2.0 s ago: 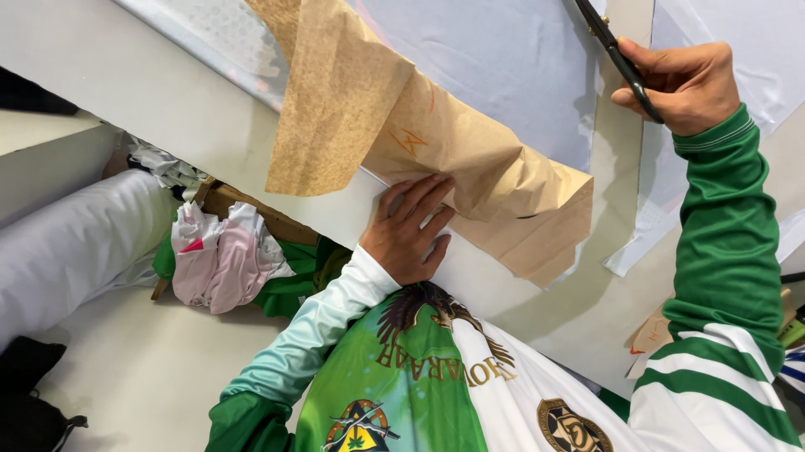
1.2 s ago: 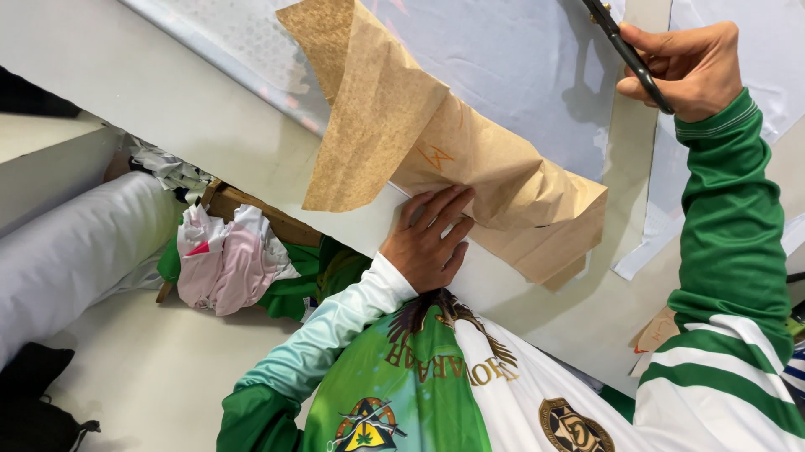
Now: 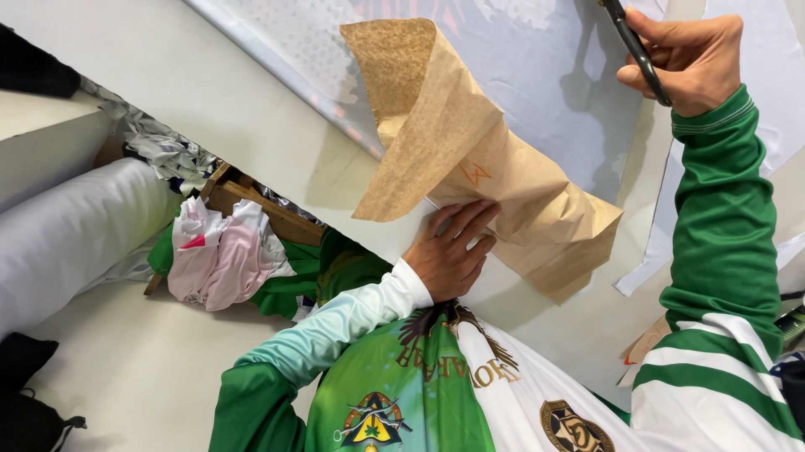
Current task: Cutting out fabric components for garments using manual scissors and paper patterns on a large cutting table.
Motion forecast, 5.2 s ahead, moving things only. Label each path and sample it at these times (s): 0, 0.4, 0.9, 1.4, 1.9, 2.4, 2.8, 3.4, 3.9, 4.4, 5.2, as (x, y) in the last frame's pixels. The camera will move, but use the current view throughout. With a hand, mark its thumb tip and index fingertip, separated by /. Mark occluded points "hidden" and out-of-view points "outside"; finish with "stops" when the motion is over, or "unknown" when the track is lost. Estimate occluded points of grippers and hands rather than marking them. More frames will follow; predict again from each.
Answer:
black tailor's scissors: (629, 38) (621, 24) (613, 5) outside outside outside outside outside outside outside outside
left hand: (478, 250)/(487, 241) (473, 248)/(482, 243) (468, 247)/(480, 245) (444, 249)/(459, 239) (436, 248)/(444, 244) (441, 255)/(443, 254) (446, 254)/(440, 255) (447, 254)/(445, 256) (451, 256)/(442, 259) (453, 257)/(445, 263) (456, 268)/(458, 269)
right hand: (617, 70)/(625, 13) (604, 56)/outside (592, 31)/outside (583, 4)/outside outside outside outside outside outside outside outside

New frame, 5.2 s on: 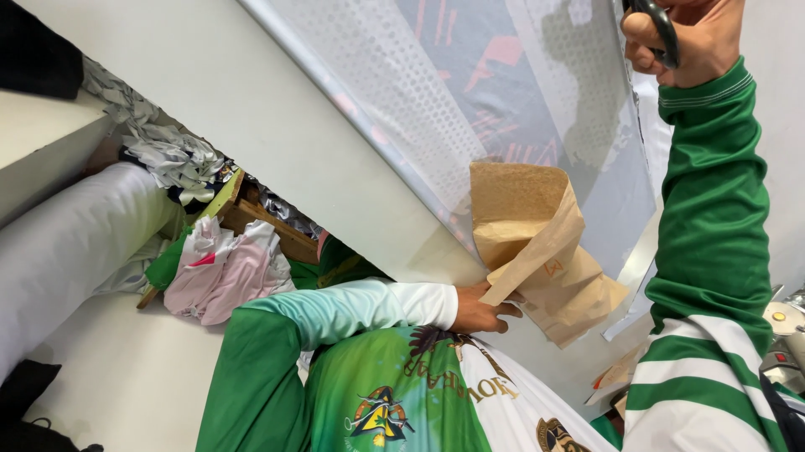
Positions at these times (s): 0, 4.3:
black tailor's scissors: (657, 23) (658, 338)
left hand: (494, 321)/(496, 323) outside
right hand: (627, 17)/(653, 10) (622, 371)/(639, 333)

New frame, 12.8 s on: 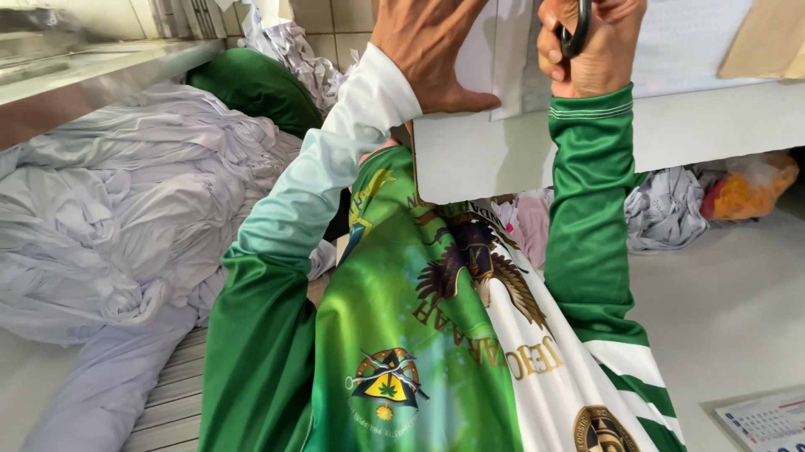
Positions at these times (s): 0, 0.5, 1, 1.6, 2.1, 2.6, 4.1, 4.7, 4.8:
black tailor's scissors: (575, 25) (600, 9) (737, 115) outside outside outside outside stops
pale printed fabric panel: (667, 48) (667, 48) (667, 48) (667, 48) (667, 48) (667, 48) outside outside outside
right hand: outside/(567, 16) outside (533, 9)/(538, 18) (773, 236)/outside outside outside outside outside outside

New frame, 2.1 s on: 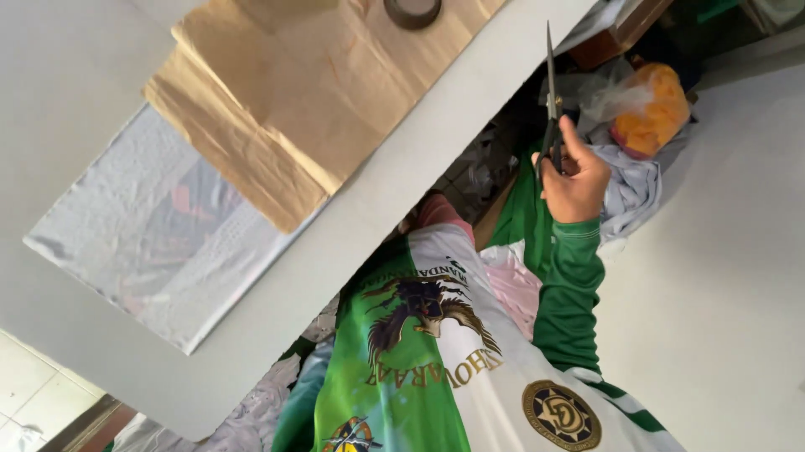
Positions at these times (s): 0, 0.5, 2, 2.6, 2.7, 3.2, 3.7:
black tailor's scissors: (553, 107) outside outside stops
pale printed fabric panel: (157, 226) (157, 226) (95, 264) (209, 204) stops
left hand: (311, 302)/(305, 284) (412, 242)/(406, 239) (143, 261)/(137, 256) outside outside outside outside
right hand: (539, 156)/(565, 121) outside outside outside outside outside outside

